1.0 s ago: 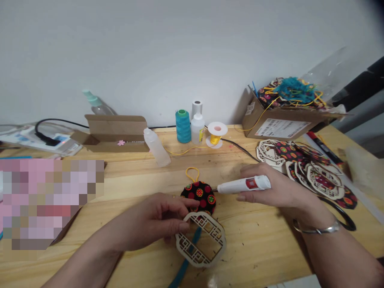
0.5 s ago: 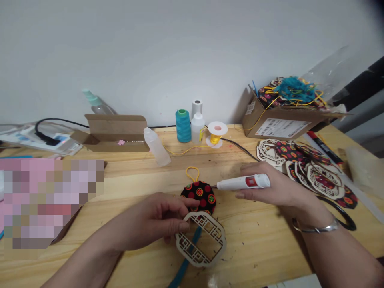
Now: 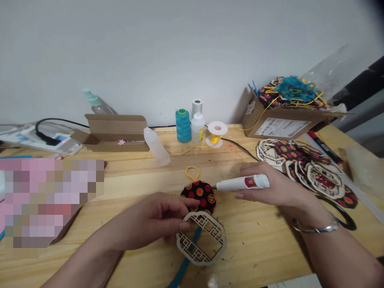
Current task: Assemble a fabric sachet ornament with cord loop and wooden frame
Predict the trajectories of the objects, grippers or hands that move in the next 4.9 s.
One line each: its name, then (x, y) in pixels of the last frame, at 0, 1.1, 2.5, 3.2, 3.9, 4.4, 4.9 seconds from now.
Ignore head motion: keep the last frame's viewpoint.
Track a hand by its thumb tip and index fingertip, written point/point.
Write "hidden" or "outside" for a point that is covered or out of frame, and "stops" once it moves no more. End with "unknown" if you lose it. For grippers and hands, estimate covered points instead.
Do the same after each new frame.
white hot glue gun: (244, 183) (249, 192) (249, 193) (239, 202) (243, 200) (234, 204) (232, 206)
wooden lattice frame: (201, 238) (198, 257) (198, 256) (196, 259) stops
left hand: (191, 225)/(191, 234) (188, 244)/(186, 252) (188, 242)/(186, 254) (185, 244)/(185, 251) (187, 243)/(189, 253) unknown
right hand: (236, 197)/(252, 192) (246, 211)/(259, 203) (246, 213)/(259, 202) (235, 224)/(248, 210) (241, 220)/(252, 210) (229, 226)/(245, 212) (227, 228)/(243, 213)

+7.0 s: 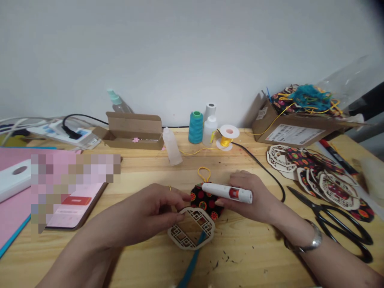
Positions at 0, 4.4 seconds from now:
white hot glue gun: (227, 192) (259, 185)
wooden lattice frame: (191, 228) (195, 245)
left hand: (185, 213)/(188, 221) (185, 228)/(181, 235)
right hand: (217, 203)/(235, 200) (250, 201)/(259, 196)

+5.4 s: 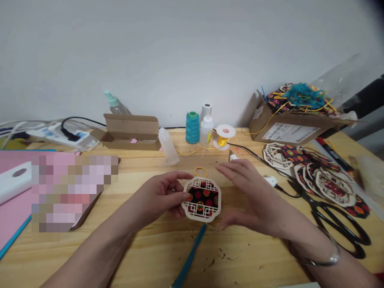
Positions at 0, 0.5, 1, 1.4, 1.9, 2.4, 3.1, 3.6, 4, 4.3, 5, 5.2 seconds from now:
left hand: (194, 193)/(194, 179) (196, 205)/(195, 177) (200, 216)/(199, 187) (201, 216)/(198, 189) (203, 221)/(199, 188) (201, 215)/(200, 184) (202, 216)/(202, 185) (203, 215)/(201, 187) (202, 216)/(200, 189) (202, 215)/(201, 188) (203, 209)/(205, 182) (200, 207)/(207, 187)
right hand: (222, 227)/(215, 170) (214, 221)/(208, 177) (213, 217)/(204, 182) (213, 219)/(204, 184) (213, 219)/(204, 182) (215, 216)/(207, 179) (214, 216)/(205, 180) (214, 215)/(205, 181) (214, 214)/(205, 184) (214, 216)/(205, 183) stops

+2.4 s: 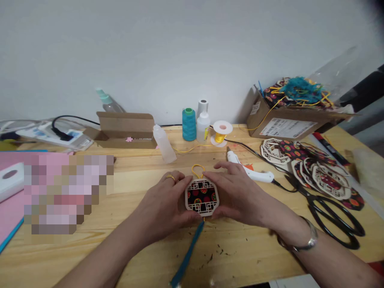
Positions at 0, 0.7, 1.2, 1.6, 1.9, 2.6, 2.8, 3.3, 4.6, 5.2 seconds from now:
left hand: (198, 212)/(197, 182) (199, 213)/(198, 183) (200, 213)/(198, 184) (199, 213)/(197, 186) (199, 212)/(197, 186) (200, 206)/(202, 179) (197, 205)/(204, 184) (198, 206)/(204, 183) (207, 213)/(216, 191) (208, 212)/(214, 196)
right hand: (212, 213)/(203, 176) (210, 213)/(201, 177) (211, 212)/(202, 178) (211, 211)/(202, 181) (211, 213)/(201, 180) (210, 213)/(201, 182) (210, 215)/(201, 183) (210, 215)/(199, 182) (200, 161)/(197, 156) (157, 143)/(159, 141)

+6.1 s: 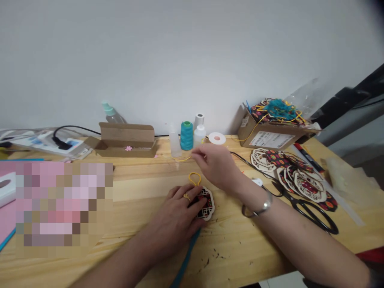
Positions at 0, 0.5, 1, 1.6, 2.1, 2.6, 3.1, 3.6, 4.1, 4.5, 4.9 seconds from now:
left hand: (205, 219)/(211, 203) (192, 209)/(193, 183) (193, 212)/(196, 188) (194, 213)/(195, 188) (194, 213)/(195, 188) (197, 218)/(197, 188) (194, 219)/(197, 187) (197, 219)/(197, 180) (196, 221)/(196, 178) (194, 220)/(197, 177) (193, 218)/(196, 177)
right hand: (194, 153)/(193, 159) (210, 211)/(205, 193) (210, 217)/(206, 195) (210, 214)/(204, 194) (210, 216)/(202, 192) (210, 216)/(201, 192) (209, 215)/(200, 191) (223, 189)/(214, 176) (234, 222)/(229, 199) (235, 222)/(229, 198) (230, 223)/(225, 201)

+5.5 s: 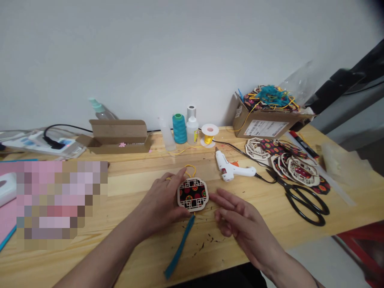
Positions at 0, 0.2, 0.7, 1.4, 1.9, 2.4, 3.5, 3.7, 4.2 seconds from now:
patterned fabric sachet with yellow loop and teal tassel: (193, 194) (193, 192) (198, 188) (196, 185) (193, 195) stops
left hand: (187, 208)/(190, 169) (189, 207)/(191, 169) (191, 205)/(188, 161) (184, 180)/(193, 195) (189, 193)/(191, 200) (180, 184)/(183, 180) (181, 198)/(188, 186) (182, 195)/(186, 182) (181, 185)/(184, 177)
right hand: (221, 209)/(218, 189) (221, 208)/(218, 189) (212, 198)/(204, 194) (207, 199)/(201, 186) (207, 175)/(206, 164) (193, 190)/(195, 192) (239, 156)/(236, 156) (272, 146)/(268, 146) (266, 136)/(261, 140)

